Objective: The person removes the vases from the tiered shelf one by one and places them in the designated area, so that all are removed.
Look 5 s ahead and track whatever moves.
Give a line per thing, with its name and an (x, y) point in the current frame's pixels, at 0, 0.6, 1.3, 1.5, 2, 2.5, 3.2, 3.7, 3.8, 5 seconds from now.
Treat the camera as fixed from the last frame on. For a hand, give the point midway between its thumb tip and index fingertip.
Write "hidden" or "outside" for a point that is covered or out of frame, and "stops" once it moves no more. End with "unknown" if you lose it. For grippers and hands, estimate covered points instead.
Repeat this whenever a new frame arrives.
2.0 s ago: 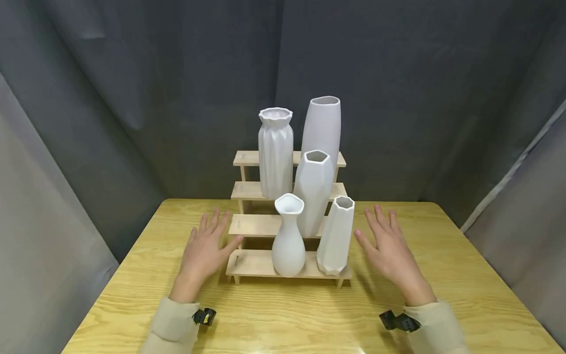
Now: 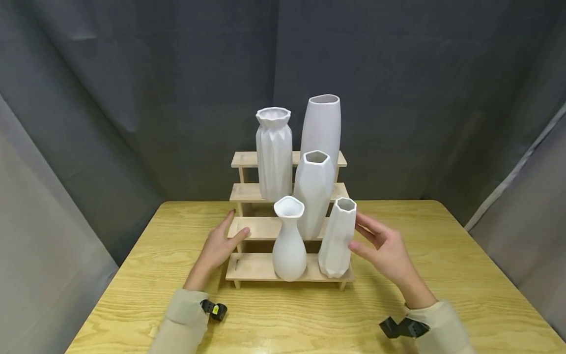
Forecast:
small white faceted tapered vase: (338, 238) (338, 238) (338, 238) (338, 237) (344, 236) (357, 236) (375, 228) (383, 218) (383, 216) (372, 198)
right hand: (357, 227) (349, 227) (346, 227) (347, 227) (354, 226) (367, 225) (385, 218) (392, 208) (392, 206) (379, 187)

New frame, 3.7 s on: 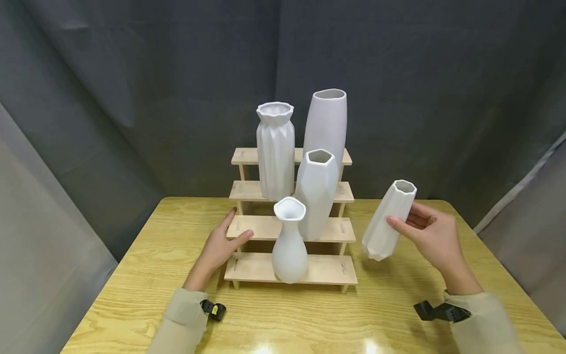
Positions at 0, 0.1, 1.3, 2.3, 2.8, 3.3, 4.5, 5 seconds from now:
small white faceted tapered vase: (389, 220) (389, 219) (377, 198) (368, 190) (364, 190) (364, 190) stops
right hand: (399, 210) (399, 209) (385, 188) (374, 178) (370, 178) stops

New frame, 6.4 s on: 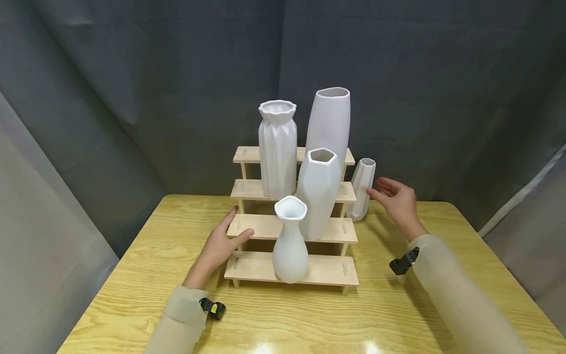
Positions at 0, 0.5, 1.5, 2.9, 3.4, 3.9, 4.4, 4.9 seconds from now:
right hand: (380, 184) (384, 185) (380, 195) (364, 213) (352, 219) (340, 222) (332, 225) (324, 225)

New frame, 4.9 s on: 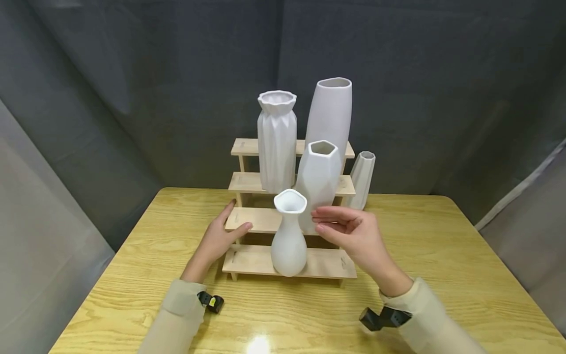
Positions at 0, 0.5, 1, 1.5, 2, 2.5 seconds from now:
right hand: (323, 219) (316, 219) (308, 219) (301, 219) (297, 218) (296, 217)

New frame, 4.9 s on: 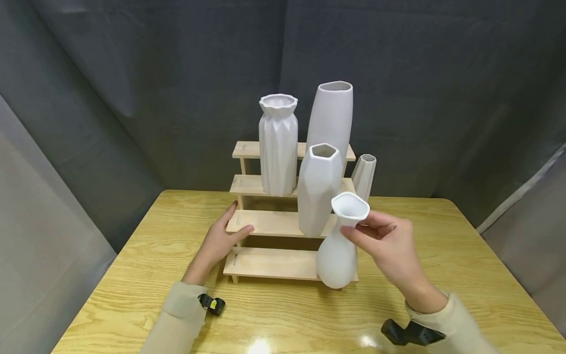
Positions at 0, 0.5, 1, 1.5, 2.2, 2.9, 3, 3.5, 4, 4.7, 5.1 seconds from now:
white bulbous vase with flared neck: (341, 242) (353, 243) (370, 241) (384, 236) (397, 224) (401, 213) (402, 212) (401, 205) (397, 199) (393, 194) (391, 192)
right hand: (351, 220) (364, 220) (382, 219) (396, 215) (410, 205) (414, 193) (414, 192) (414, 184) (410, 178) (405, 173) (402, 171)

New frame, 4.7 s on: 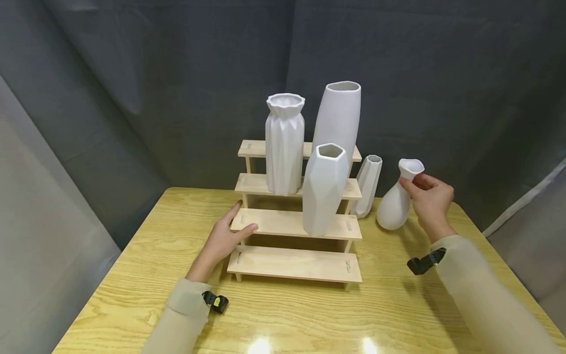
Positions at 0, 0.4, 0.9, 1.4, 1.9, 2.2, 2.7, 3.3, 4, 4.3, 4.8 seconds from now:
white bulbous vase with flared neck: (399, 196) (396, 193) (392, 190) stops
right hand: (411, 175) (408, 173) (403, 171) (402, 172) (403, 172) (403, 174) (407, 175) (413, 180) (405, 181) (400, 183) (392, 185)

